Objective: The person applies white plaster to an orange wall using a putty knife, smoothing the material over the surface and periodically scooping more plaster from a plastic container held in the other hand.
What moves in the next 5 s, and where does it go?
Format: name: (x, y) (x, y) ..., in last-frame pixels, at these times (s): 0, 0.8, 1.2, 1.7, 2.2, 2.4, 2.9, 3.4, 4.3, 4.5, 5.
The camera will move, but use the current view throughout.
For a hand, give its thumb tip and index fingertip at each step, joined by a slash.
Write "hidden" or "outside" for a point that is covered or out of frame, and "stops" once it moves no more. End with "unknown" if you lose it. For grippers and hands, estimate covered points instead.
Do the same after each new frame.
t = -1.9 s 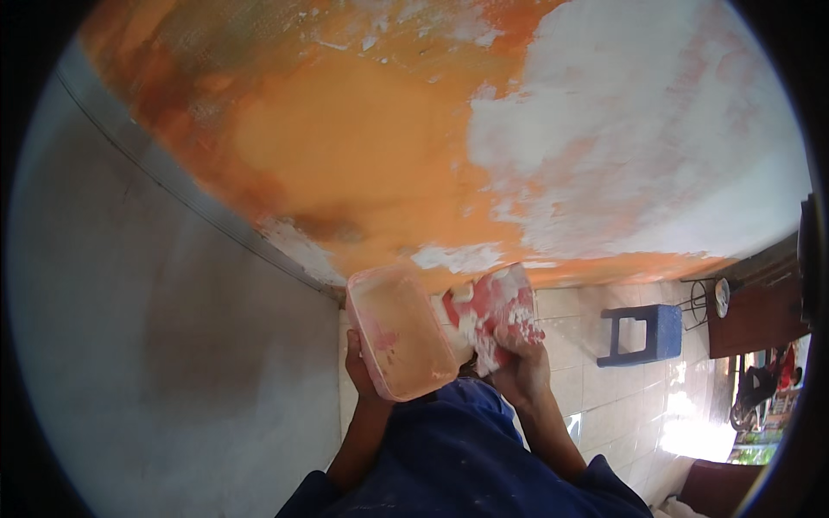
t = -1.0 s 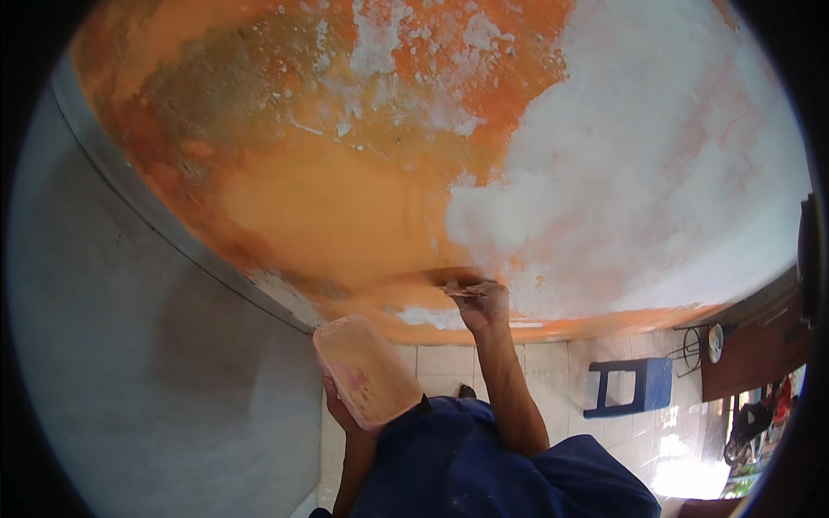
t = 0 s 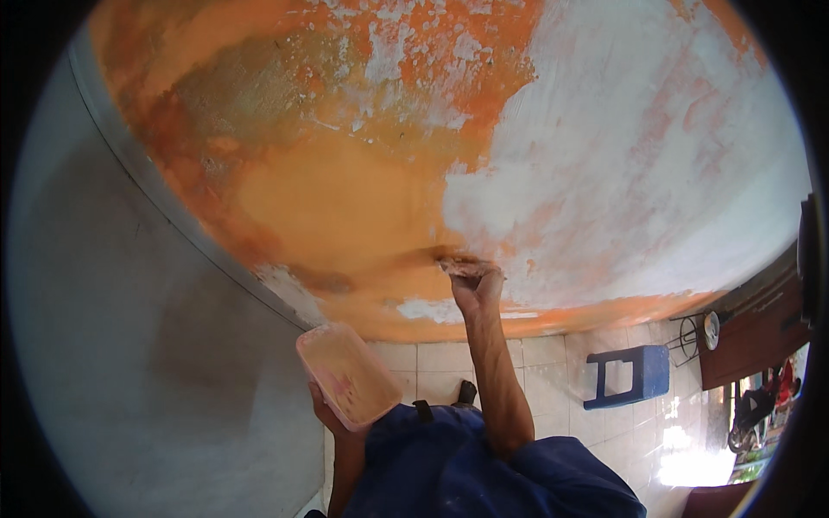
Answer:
pink plastic container: (347, 377) (332, 384) (327, 377) (324, 380) (323, 375) (324, 382) (319, 386) (321, 385) (314, 386) stops
red putty knife: (470, 268) (461, 290) (473, 272) (477, 288) (494, 261) (489, 279) (478, 267) (477, 294) (481, 296) (471, 297) (488, 266)
left hand: (312, 380)/(336, 354) (302, 390)/(323, 368) (310, 389)/(312, 361) (290, 384)/(312, 363) (293, 384)/(311, 361) (291, 383)/(312, 362) (290, 391)/(311, 370) (288, 391)/(309, 370) (285, 393)/(305, 372) (286, 397)/(304, 377) (304, 403)/(299, 375)
right hand: (469, 270)/(461, 254) (458, 291)/(470, 276) (471, 268)/(479, 257) (475, 291)/(481, 278) (495, 261)/(493, 244) (488, 293)/(497, 266) (479, 264)/(472, 255) (478, 306)/(488, 280) (480, 312)/(487, 290) (471, 300)/(478, 286) (488, 290)/(489, 273)

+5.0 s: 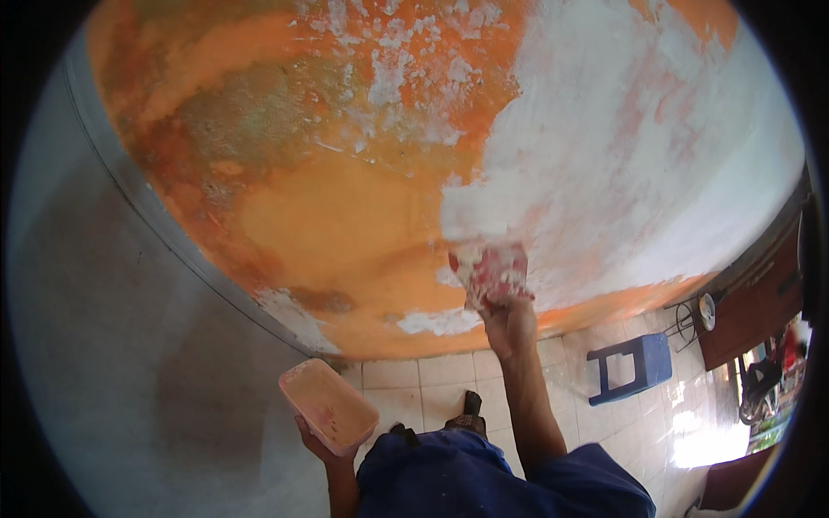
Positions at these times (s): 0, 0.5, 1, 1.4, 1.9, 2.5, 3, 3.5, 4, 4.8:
pink plastic container: (328, 407) (327, 411) (332, 407) (338, 411) (340, 408) (338, 409) (337, 408) (362, 397) (363, 394) (367, 390)
red putty knife: (491, 273) (493, 291) (529, 239) (498, 272) (531, 284) (543, 221) (512, 248) (512, 306) (543, 255) (511, 301)
left hand: (324, 421)/(315, 395) (300, 420)/(318, 398) (306, 420)/(319, 398) (313, 418)/(329, 397) (311, 418)/(329, 395) (310, 419)/(327, 396) (309, 417)/(326, 395) (332, 408)/(350, 384) (336, 405)/(350, 381) (342, 402)/(355, 378)
right hand: (493, 296)/(492, 280) (495, 288)/(489, 285) (536, 261)/(534, 244) (503, 280)/(499, 272) (533, 306)/(536, 281) (551, 260)/(547, 253) (523, 242)/(512, 239) (516, 313)/(509, 304) (550, 286)/(545, 275) (516, 310)/(510, 308)

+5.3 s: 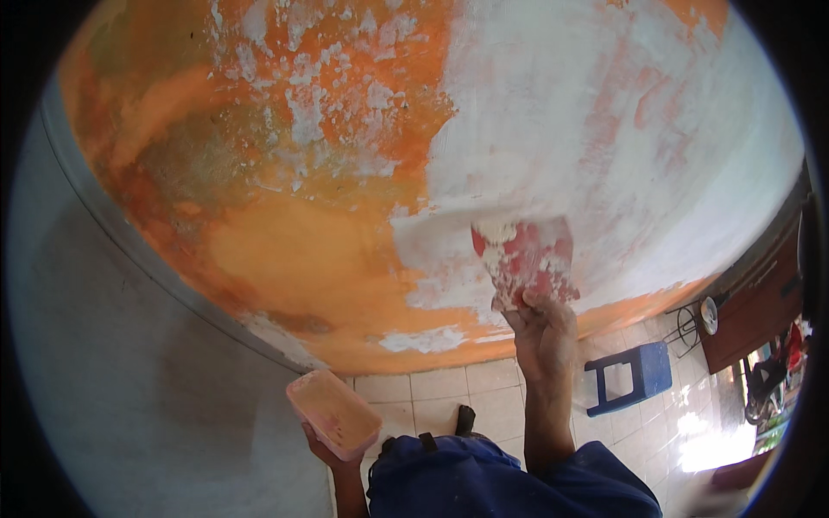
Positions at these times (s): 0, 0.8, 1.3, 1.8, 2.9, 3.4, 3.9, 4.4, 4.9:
pink plastic container: (333, 414) (340, 416) (337, 412) (335, 411) (340, 411) (346, 406) (359, 403) (367, 399) (370, 399)
red putty knife: (525, 258) (480, 337) (528, 258) (496, 271) (546, 277) (517, 285) (513, 331) (544, 283) (520, 295)
left hand: (307, 422)/(322, 399) (312, 426)/(327, 404) (312, 421)/(329, 399) (309, 421)/(325, 398) (315, 417)/(331, 395) (319, 415)/(337, 392) (332, 413)/(348, 392) (341, 406)/(359, 384) (340, 406)/(359, 384)
right hand: (534, 301)/(529, 289) (486, 341)/(483, 332) (525, 296)/(519, 289) (507, 266)/(498, 267) (552, 311)/(546, 301) (530, 281)/(521, 283) (520, 336)/(515, 333) (557, 296)/(547, 295) (527, 293)/(519, 295)

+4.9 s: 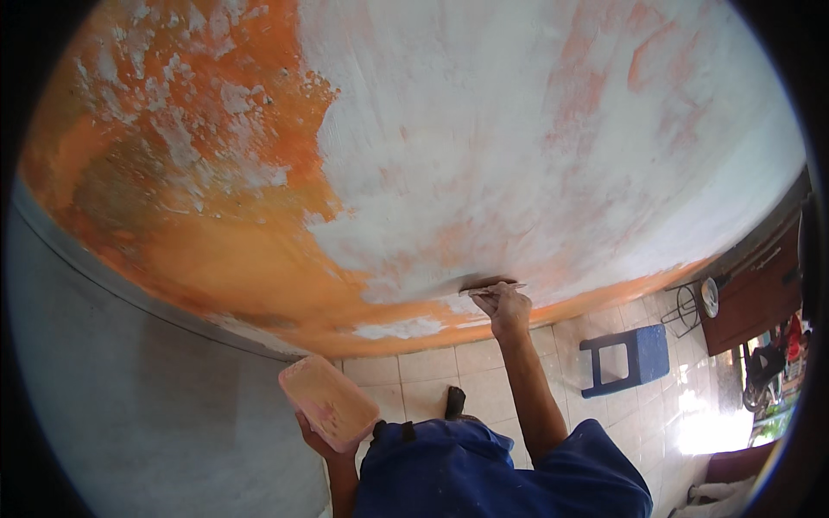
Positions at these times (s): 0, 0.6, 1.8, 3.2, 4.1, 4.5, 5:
pink plastic container: (329, 403) (331, 404) (328, 406) (321, 411) (317, 417) stops
red putty knife: (492, 289) (485, 317) (492, 294) (485, 300) (504, 249) (459, 329) (483, 266)
left hand: (299, 411)/(319, 387) (301, 414)/(320, 389) (298, 415)/(319, 391) (292, 419)/(312, 394) (291, 427)/(308, 402) (286, 423)/(306, 399) (283, 425)/(300, 401)
right hand: (499, 286)/(490, 288) (490, 327)/(486, 325) (497, 311)/(497, 304) (483, 303)/(480, 304) (518, 271)/(510, 268) (459, 336)/(459, 331) (494, 312)/(488, 295)

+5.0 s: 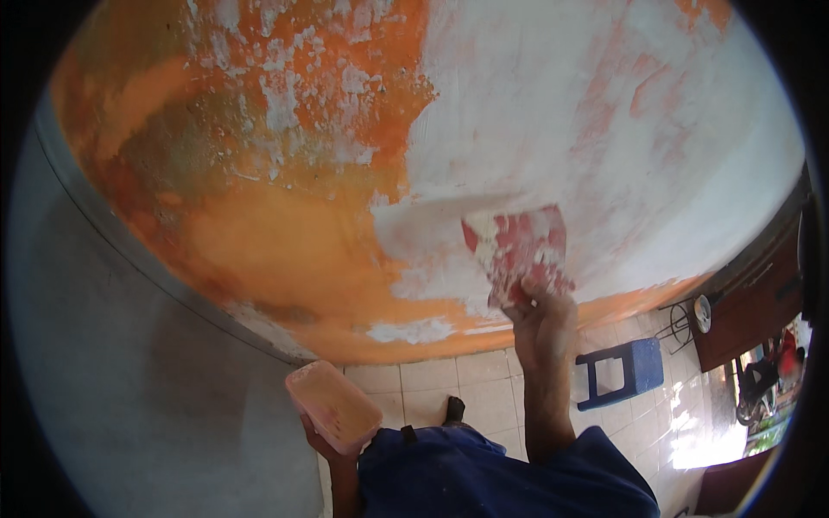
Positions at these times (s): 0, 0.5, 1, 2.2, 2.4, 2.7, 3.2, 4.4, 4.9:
pink plastic container: (333, 405) (325, 407) (332, 408) (351, 397) (356, 391) (353, 393) (359, 391) (362, 388) (377, 390)
red putty knife: (518, 251) (489, 331) (510, 324) (567, 271) (532, 326) (517, 300) (519, 337) (555, 278) (547, 325)
left hand: (304, 413)/(323, 390) (299, 416)/(317, 393) (306, 417)/(324, 395) (324, 404)/(343, 383) (328, 400)/(346, 379) (326, 400)/(345, 379) (334, 399)/(351, 378) (335, 394)/(353, 374) (345, 396)/(366, 376)
right hand: (527, 289)/(522, 276) (487, 332)/(485, 326) (510, 324)/(507, 320) (575, 292)/(571, 282) (538, 333)/(537, 324) (526, 302)/(523, 300) (527, 339)/(528, 332) (565, 280)/(558, 279) (553, 342)/(550, 338)

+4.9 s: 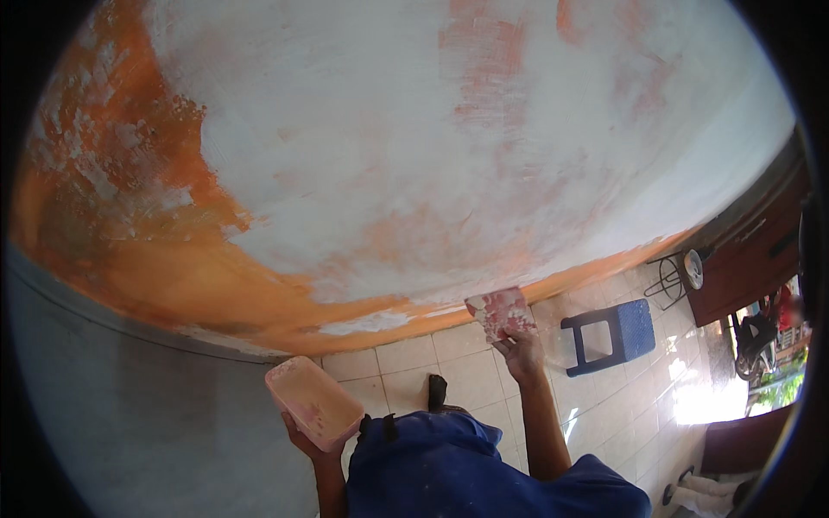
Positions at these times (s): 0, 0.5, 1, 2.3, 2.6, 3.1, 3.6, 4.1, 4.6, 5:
pink plastic container: (315, 403) (329, 395) (351, 385) (348, 390) (347, 400) (353, 396) (353, 395) (350, 401) (352, 401) (357, 398)
red putty knife: (501, 313) (488, 280) (543, 263) (479, 289) (516, 264) (483, 316) (529, 273) (470, 305) (494, 316) (474, 307)
left hand: (283, 413)/(303, 389) (301, 410)/(315, 383) (321, 397)/(335, 370) (323, 405)/(337, 378) (322, 413)/(337, 385) (327, 410)/(339, 383) (328, 408)/(341, 382) (322, 415)/(335, 388) stops
right hand: (510, 332)/(506, 327) (498, 280)/(489, 276) (557, 281)/(555, 272) (483, 288)/(478, 286) (527, 269)/(524, 264) (488, 324)/(486, 315) (531, 305)/(531, 289) (471, 307)/(469, 302) (504, 335)/(501, 323) (464, 314)/(463, 303)

